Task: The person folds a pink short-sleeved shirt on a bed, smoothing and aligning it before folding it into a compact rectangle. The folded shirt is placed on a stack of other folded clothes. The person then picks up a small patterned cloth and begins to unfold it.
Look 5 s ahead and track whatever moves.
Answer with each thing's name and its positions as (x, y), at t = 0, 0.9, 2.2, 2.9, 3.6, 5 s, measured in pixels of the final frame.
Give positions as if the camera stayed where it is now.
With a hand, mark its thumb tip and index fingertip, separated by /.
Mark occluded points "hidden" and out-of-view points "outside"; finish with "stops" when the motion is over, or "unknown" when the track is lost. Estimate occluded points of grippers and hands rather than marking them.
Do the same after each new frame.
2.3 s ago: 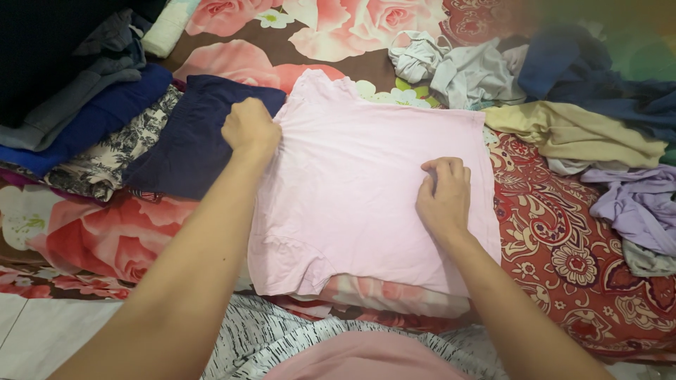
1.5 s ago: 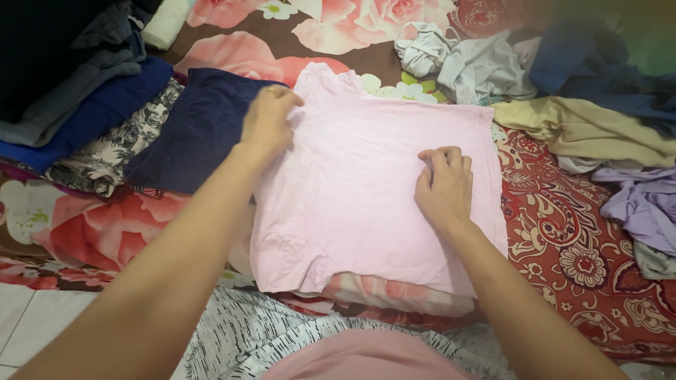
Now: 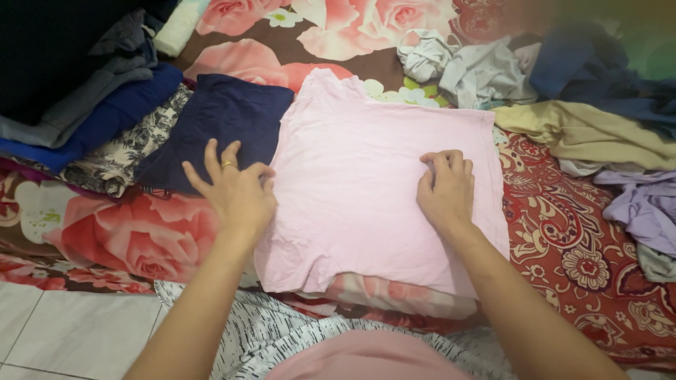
left hand: (269, 186)/(271, 180) (306, 196)/(303, 164) (447, 279)/(444, 274) (270, 241)/(246, 231) (277, 244)/(296, 248) (265, 279)/(254, 282)
right hand: (429, 176)/(424, 161) (464, 182)/(470, 158) (489, 286)/(501, 292) (368, 246)/(369, 242) (301, 295)/(321, 264) (323, 281)/(329, 281)

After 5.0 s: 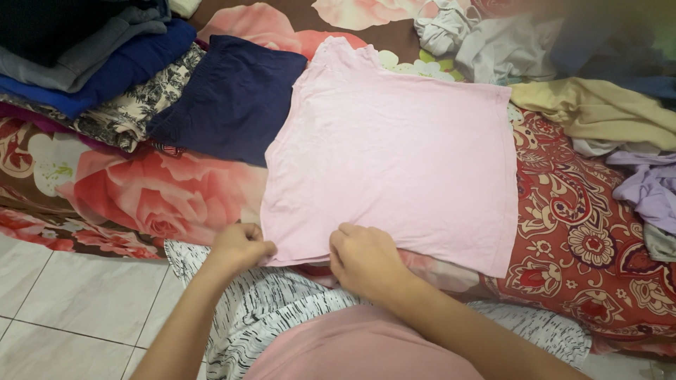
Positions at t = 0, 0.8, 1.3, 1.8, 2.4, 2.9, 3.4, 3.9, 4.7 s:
pink short-sleeved shirt: (391, 164) (392, 157) (395, 158) (403, 145) (401, 117) (407, 117) (412, 142) stops
left hand: (272, 250)/(261, 252) (270, 159)/(256, 170) (251, 208)/(275, 196) (266, 159)/(274, 147) (291, 84)/(286, 92) (308, 100)/(298, 92) (303, 131)/(297, 126) (296, 166)/(299, 146) (313, 150)/(320, 138)
right hand: (333, 251)/(338, 252) (458, 188)/(458, 172) (446, 259)/(461, 221) (480, 249)/(476, 230) (515, 136)/(516, 136) (495, 146)/(518, 154) (517, 165)/(541, 170) (519, 178)/(546, 152) (510, 172)/(512, 156)

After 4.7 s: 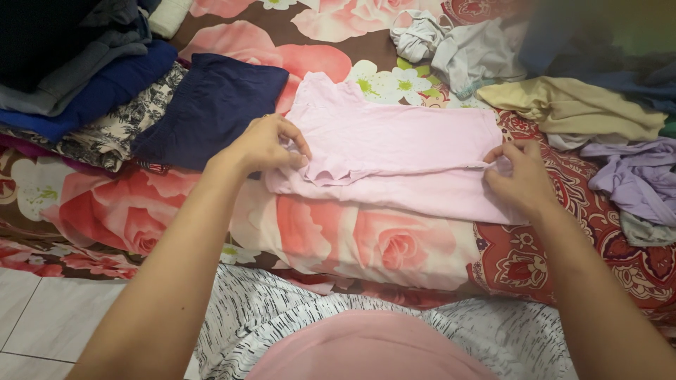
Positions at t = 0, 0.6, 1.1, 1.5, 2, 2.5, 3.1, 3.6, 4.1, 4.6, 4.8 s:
left hand: (298, 167)/(305, 155) (289, 136)/(261, 150) (290, 180)/(270, 177) (286, 182)/(278, 181) (279, 194)/(268, 185) (277, 198)/(270, 192) (288, 189)/(270, 183) (305, 136)/(299, 123) (301, 141)/(288, 128) (283, 192)/(264, 197) (283, 188)/(269, 191)
right hand: (489, 175)/(489, 160) (489, 170)/(501, 164) (499, 170)/(514, 171) (509, 182)/(517, 184) (509, 213)/(525, 197) (515, 212)/(531, 202) (514, 201)/(533, 197) (506, 187)/(521, 172) (509, 177)/(529, 164) (378, 197)/(380, 191) (378, 197)/(379, 192)

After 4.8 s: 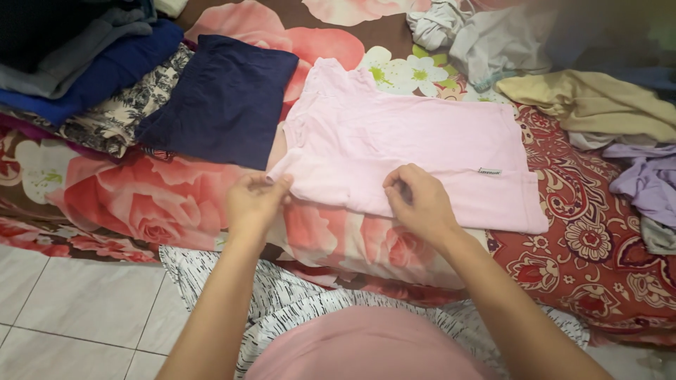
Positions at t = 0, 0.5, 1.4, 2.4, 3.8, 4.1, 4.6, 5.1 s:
left hand: (290, 176)/(275, 179) (288, 191)/(264, 187) (321, 152)/(319, 153) (337, 177)/(321, 169) (287, 193)/(273, 186) (302, 174)/(279, 159) (303, 171)/(287, 158) (331, 135)/(307, 136)
right hand: (389, 191)/(390, 185) (391, 191)/(391, 188) (341, 193)/(345, 181) (343, 169)/(346, 170) (379, 178)/(366, 173) (392, 182)/(385, 176) (489, 192)/(478, 170) (430, 175)/(422, 164)

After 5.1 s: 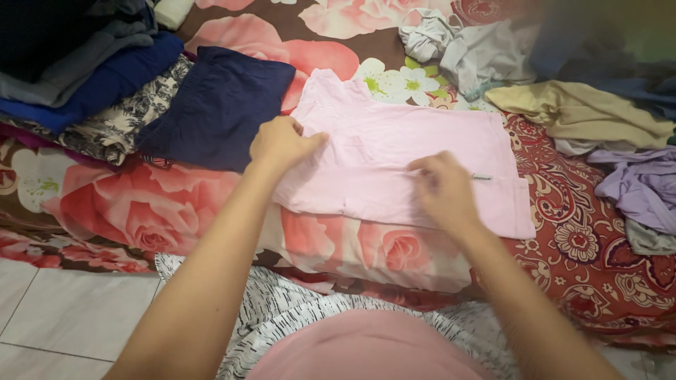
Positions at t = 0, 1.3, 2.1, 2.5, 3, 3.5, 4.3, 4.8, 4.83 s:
left hand: (322, 141)/(298, 142) (278, 186)/(285, 183) (307, 189)/(307, 186) (313, 197)/(306, 196) (297, 202)/(302, 183) (282, 200)/(281, 190) (276, 203)/(279, 197) (305, 185)/(315, 180) (312, 187)/(323, 179)
right hand: (418, 178)/(410, 167) (364, 170)/(375, 176) (358, 144)/(376, 150) (369, 135)/(376, 143) (379, 136)/(388, 137) (375, 209)/(385, 208) (388, 214)/(392, 214) (390, 189)/(386, 173) (385, 187)/(380, 171)

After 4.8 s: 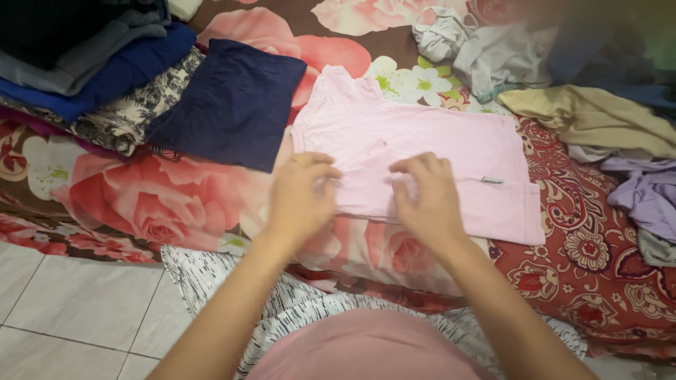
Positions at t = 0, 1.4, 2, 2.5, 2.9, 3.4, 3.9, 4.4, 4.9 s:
left hand: (325, 184)/(336, 176) (359, 181)/(338, 170) (345, 189)/(332, 177) (363, 179)/(343, 173) (355, 171)/(356, 156) (297, 212)/(303, 186) (294, 208)/(290, 195) (290, 202)/(289, 186) (317, 194)/(304, 192)
right hand: (399, 187)/(393, 170) (516, 205)/(521, 184) (521, 181)/(531, 167) (520, 195)/(542, 179) (455, 170)/(459, 164) (375, 153)/(386, 156) (376, 147)/(386, 157) (375, 173)/(384, 150) (373, 187)/(371, 159)

